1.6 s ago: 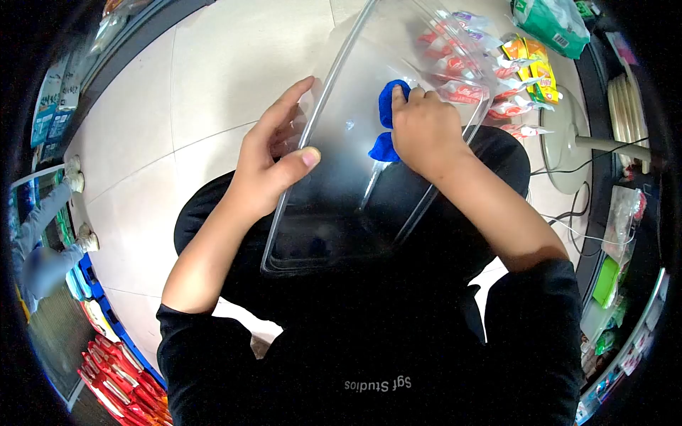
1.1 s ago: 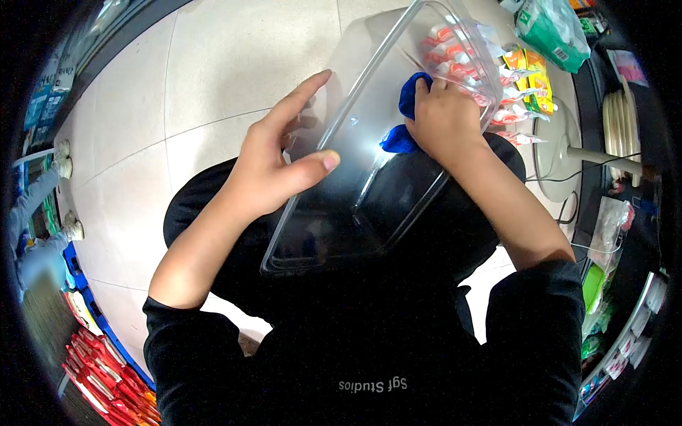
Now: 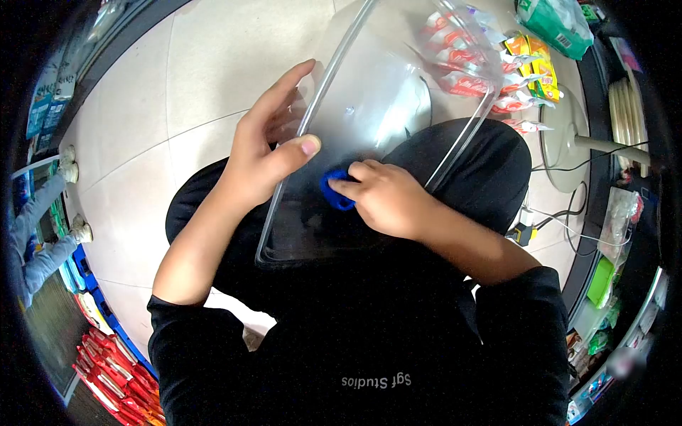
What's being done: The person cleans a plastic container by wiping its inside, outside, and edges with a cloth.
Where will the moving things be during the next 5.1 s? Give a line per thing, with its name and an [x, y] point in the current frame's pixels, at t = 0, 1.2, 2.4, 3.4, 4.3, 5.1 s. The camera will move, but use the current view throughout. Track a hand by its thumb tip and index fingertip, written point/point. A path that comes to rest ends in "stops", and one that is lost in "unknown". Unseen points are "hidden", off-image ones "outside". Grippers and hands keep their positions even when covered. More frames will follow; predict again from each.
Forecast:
clear plastic container: [373, 128] [370, 128] [363, 150] [354, 187] [249, 33] [260, 61]
blue cloth: [340, 189] [304, 96] [386, 128] [343, 200] [223, 5] [234, 118]
left hand: [317, 141]/[304, 68] [286, 123]/[287, 65] [315, 124]/[310, 77] [313, 174]/[306, 98] [164, 81]/[143, 47] [147, 108]/[131, 73]
right hand: [359, 199]/[336, 180] [310, 112]/[307, 105] [392, 145]/[396, 141] [349, 211]/[354, 209] [220, 15]/outside [226, 133]/[215, 127]

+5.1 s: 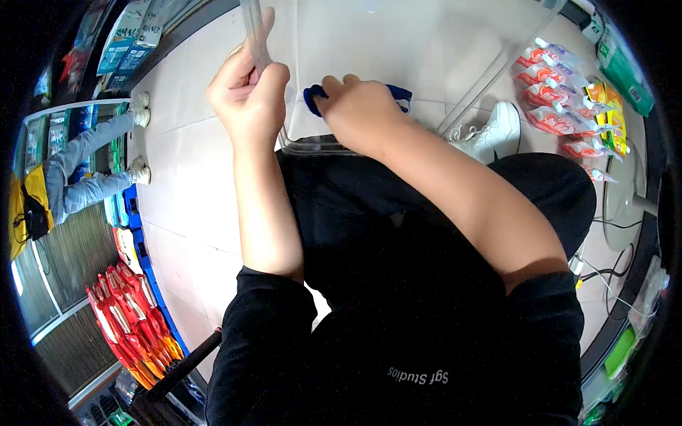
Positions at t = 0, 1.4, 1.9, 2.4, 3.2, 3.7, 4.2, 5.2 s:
clear plastic container: [394, 53] [408, 58] [323, 60] [320, 58] [352, 50] [348, 45] [367, 41] [371, 70]
blue cloth: [346, 99] [402, 123] [397, 23] [318, 70] [324, 77] [328, 82] [385, 117] [463, 102]
left hand: [274, 62]/[262, 25] [306, 60]/[287, 28] [250, 64]/[221, 33] [264, 73]/[231, 39] [275, 71]/[253, 28] [280, 77]/[256, 30] [291, 69]/[276, 20] [282, 83]/[261, 36]
right hand: [337, 110]/[326, 103] [403, 145]/[409, 138] [402, 9]/outside [320, 83]/[319, 67] outside [315, 108]/[316, 99] [380, 124]/[395, 123] [415, 130]/[424, 132]

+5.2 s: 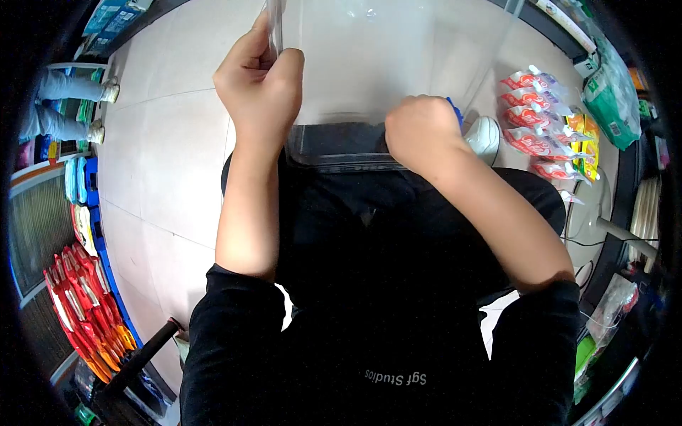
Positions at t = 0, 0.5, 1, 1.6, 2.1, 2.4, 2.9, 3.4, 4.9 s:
clear plastic container: [378, 66] [270, 16] [231, 14] outside [251, 9] [247, 21] [253, 22] [248, 16] [375, 70]
blue cloth: [453, 112] [469, 74] [440, 55] [372, 60] [319, 92] [282, 128] [341, 85] [290, 150] [532, 126]
left hand: [282, 61]/[273, 7] [211, 43]/[179, 5] [181, 64]/[144, 41] [195, 63]/[154, 38] [207, 62]/[155, 34] [196, 63]/[146, 42] [207, 63]/[160, 32] [203, 62]/[149, 42] [300, 39]/[300, 1]
right hand: [401, 132]/[409, 135] [406, 81]/[414, 85] [450, 32]/[429, 22] [371, 71]/[369, 50] [313, 99]/[324, 86] [282, 139]/[282, 122] [333, 90]/[343, 86] [278, 139]/[283, 137] [547, 71]/[527, 61]

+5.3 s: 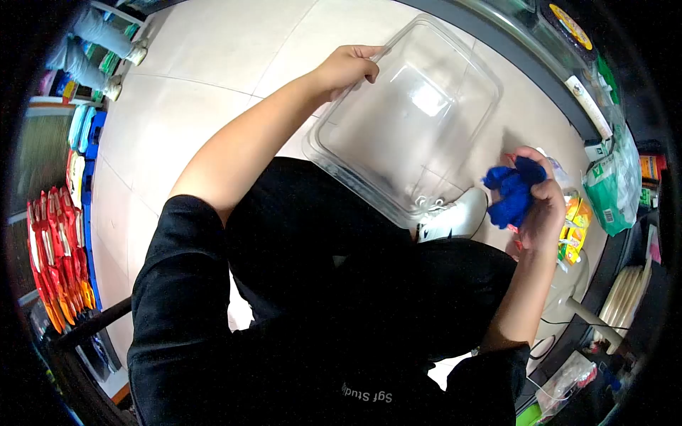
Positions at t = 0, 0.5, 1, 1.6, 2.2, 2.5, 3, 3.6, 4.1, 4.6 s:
clear plastic container: [405, 117] [407, 120] [396, 117] [388, 113] [387, 115] [386, 115] [388, 114] [397, 110] [397, 111] [402, 112]
blue cloth: [513, 192] [473, 167] [459, 167] [340, 105] [347, 110] [358, 103] [385, 101] [388, 96] [374, 100] [386, 90]
left hand: [376, 76]/[395, 53] [392, 82]/[417, 72] [350, 67]/[351, 77] [329, 108]/[333, 97] [333, 119]/[339, 103] [335, 116]/[338, 104] [335, 119]/[338, 110] [335, 133]/[333, 127] [339, 130]/[346, 119] [341, 137]/[345, 124]
right hand: [535, 180]/[523, 150] [480, 159]/[488, 139] [460, 167]/[477, 166] [335, 100]/[345, 95] [340, 100]/[349, 101] [357, 92]/[365, 91] [385, 92]/[392, 91] [384, 90]/[396, 85] [367, 95]/[374, 88] [379, 86]/[384, 80]

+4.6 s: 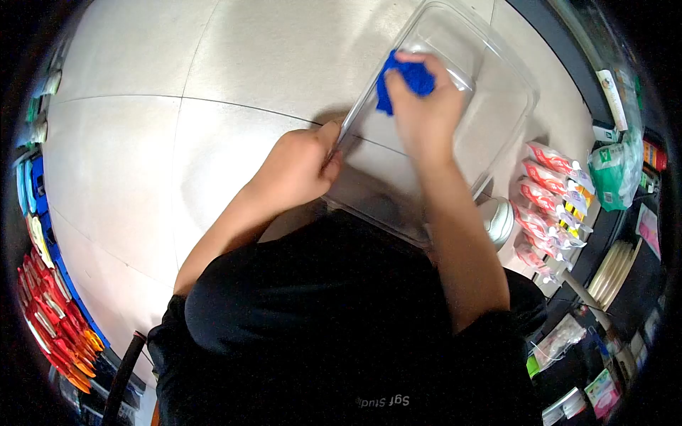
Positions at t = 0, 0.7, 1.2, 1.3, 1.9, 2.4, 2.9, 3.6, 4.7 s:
clear plastic container: [432, 122] [435, 128] [435, 129] [435, 132] [462, 94] [444, 132] [454, 133] [433, 115] [437, 132]
blue cloth: [403, 80] [447, 17] [547, 89] [551, 117] [574, 195] [505, 173] [422, 91] [381, 83] [364, 75]
left hand: [334, 158]/[337, 134] [335, 163]/[341, 129] [357, 131]/[352, 103] [375, 102]/[365, 77] [388, 63]/[356, 37] [386, 125]/[361, 109] [310, 11]/[316, 33] [321, 35]/[325, 59] [321, 57]/[323, 81]
right hand: [392, 73]/[398, 61] [446, 13]/[453, 15] [552, 82]/[548, 65] [554, 110]/[550, 90] [580, 180]/[582, 168] [498, 174]/[505, 139] [421, 86]/[430, 65] [368, 86]/[360, 67] [355, 64]/[369, 61]

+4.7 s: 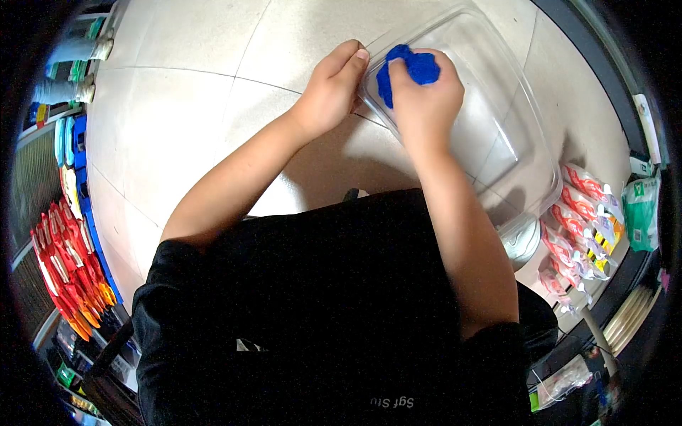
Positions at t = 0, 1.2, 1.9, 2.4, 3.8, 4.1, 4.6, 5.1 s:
clear plastic container: [467, 126] [486, 112] [486, 112] [487, 111] [484, 110] [481, 109] [477, 103] [477, 100]
blue cloth: [405, 71] [435, 35] [416, 68] [421, 67] [421, 72] [451, 61] [517, 35] [540, 50]
left hand: [366, 50]/[367, 72] [398, 64]/[392, 88] [394, 33]/[399, 60] [396, 37]/[398, 60] [401, 41]/[392, 57] [403, 45]/[388, 57] [405, 48]/[388, 65] [401, 60]/[387, 64]
right hand: [397, 60]/[410, 59] [424, 28]/[434, 19] [399, 63]/[411, 57] [409, 58]/[422, 64] [405, 55]/[413, 60] [440, 40]/[448, 47] [508, 18]/[520, 30] [534, 36]/[541, 36]

